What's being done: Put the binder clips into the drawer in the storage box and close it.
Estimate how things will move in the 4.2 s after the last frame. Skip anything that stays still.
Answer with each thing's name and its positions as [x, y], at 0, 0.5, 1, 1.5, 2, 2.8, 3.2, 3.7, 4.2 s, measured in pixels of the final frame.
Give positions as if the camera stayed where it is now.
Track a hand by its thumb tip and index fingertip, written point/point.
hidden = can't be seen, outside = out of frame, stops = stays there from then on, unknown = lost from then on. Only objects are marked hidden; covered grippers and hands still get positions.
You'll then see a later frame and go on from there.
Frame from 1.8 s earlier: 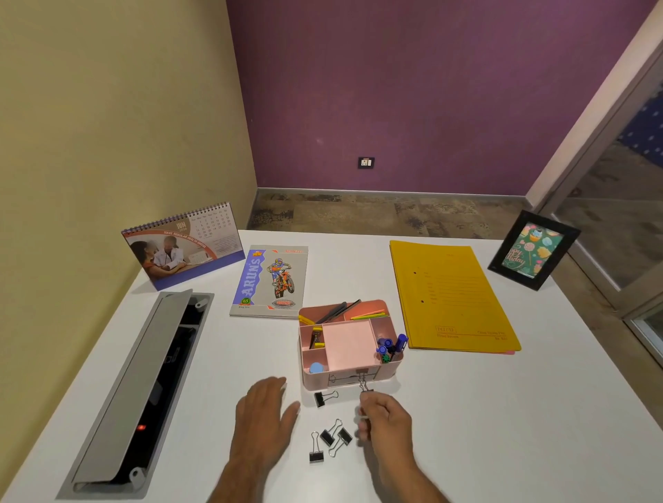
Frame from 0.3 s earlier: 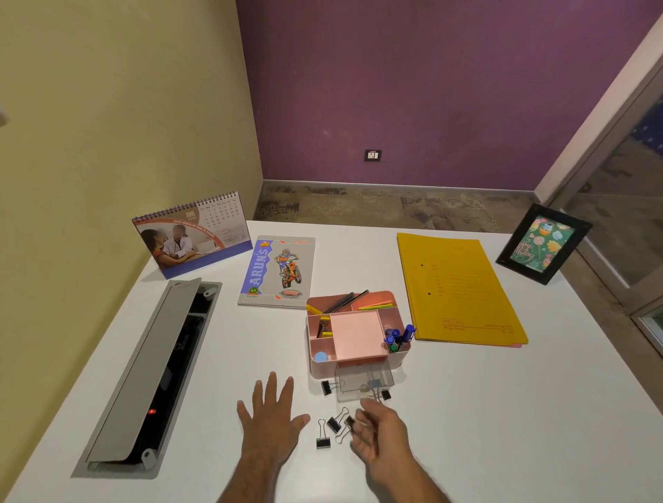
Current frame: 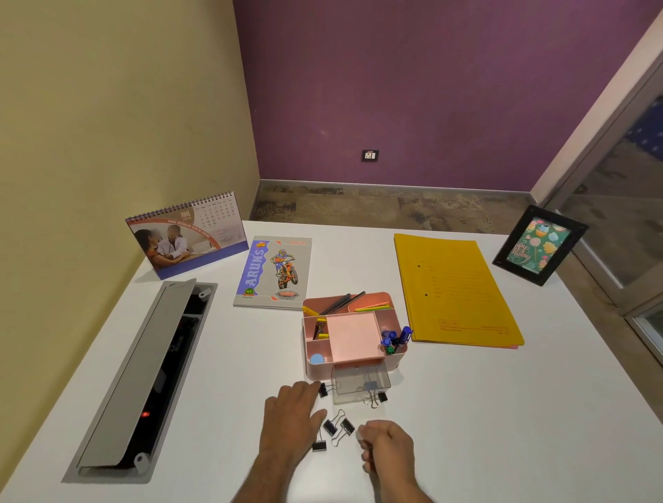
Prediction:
black binder clip: [324, 390] [314, 401] [331, 427] [363, 379] [365, 386] stops
black binder clip: [330, 426] [330, 426] [330, 426] [330, 426] [330, 421] [357, 381] [373, 371] hidden hidden
black binder clip: [319, 445] [319, 445] [319, 445] [319, 445] [319, 445] [319, 445] [322, 443] [314, 420] [344, 382]
left hand: [322, 415]/[318, 394] [317, 415]/[316, 404] [333, 442]/[333, 419] [334, 432]/[322, 423] [332, 442]/[325, 443] [345, 418]/[334, 396] [333, 453]/[316, 437] [322, 426]/[320, 417] [355, 389]/[351, 373]
right hand: [359, 439]/[363, 436] [359, 435]/[362, 435] [346, 427]/[346, 427] [367, 378]/[365, 375] [383, 372]/[383, 359] [355, 385]/[358, 386] [372, 373]/[372, 365] [366, 420]/[362, 414] [360, 443]/[352, 425]

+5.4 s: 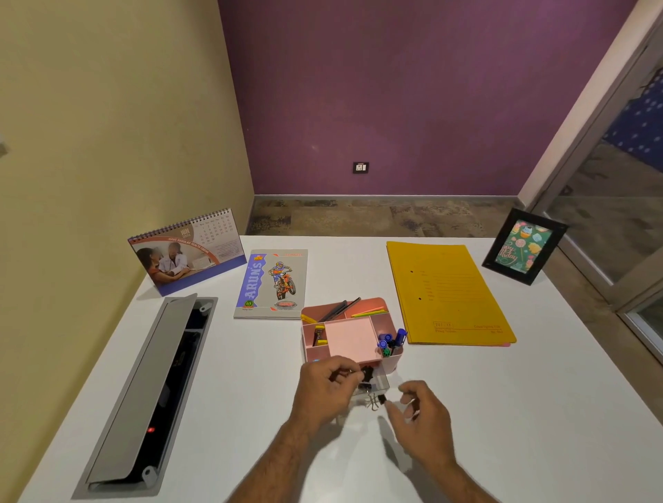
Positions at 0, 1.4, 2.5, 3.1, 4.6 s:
black binder clip: [381, 399] hidden [389, 433] [387, 440] [388, 428]
left hand: [360, 375]/[360, 368] [348, 372]/[347, 362] [361, 376]/[354, 367] [356, 370]/[352, 366] [355, 393]/[357, 377]
right hand: [383, 406]/[396, 392] outside/[386, 458] [389, 430]/[399, 422] [392, 451]/[399, 447] [375, 437]/[386, 420]

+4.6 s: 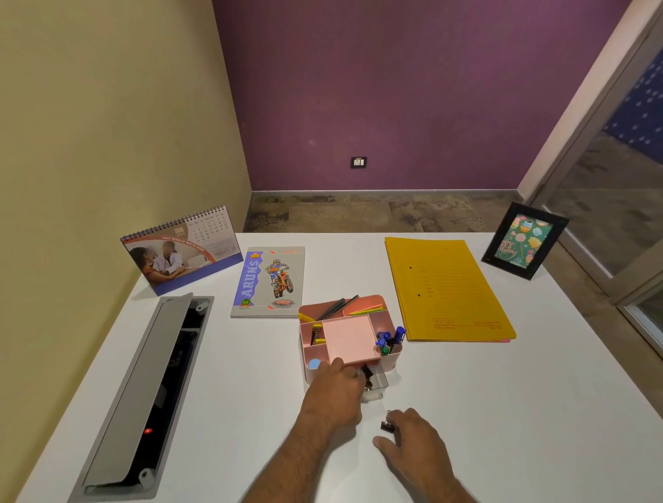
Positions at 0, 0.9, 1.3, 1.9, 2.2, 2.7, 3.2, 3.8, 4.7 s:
clear plastic drawer: [371, 383] [371, 383] [371, 383] [371, 383] [371, 383] [371, 383] [371, 383] [356, 378] [353, 368]
left hand: [354, 392]/[355, 376] [376, 423]/[382, 404] [370, 406]/[376, 404] [344, 385]/[354, 375] [349, 390]/[353, 381] [347, 389]/[354, 377] [328, 374]/[338, 364] [345, 392]/[342, 370] [340, 369]/[344, 357]
right hand: [375, 436]/[386, 418] [378, 436]/[386, 432] [380, 418]/[387, 416] [369, 441]/[367, 397] [358, 448]/[362, 401] [359, 459]/[364, 413] [351, 457]/[358, 413] [379, 403]/[382, 388] [373, 377]/[372, 361]

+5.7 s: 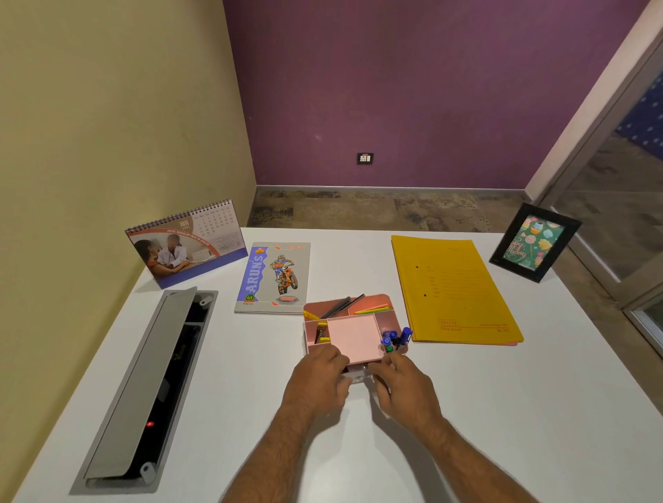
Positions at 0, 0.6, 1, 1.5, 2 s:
pink desk organizer box: [354, 337] [354, 337] [354, 337] [356, 338] [362, 288]
left hand: [351, 375]/[349, 360] [343, 370]/[348, 352] [336, 351]/[317, 332] [312, 348]/[310, 333] [320, 292]/[322, 278]
right hand: [375, 389]/[372, 375] [372, 412]/[371, 381] [410, 354]/[413, 348] [416, 340]/[395, 337] [417, 279]/[399, 283]

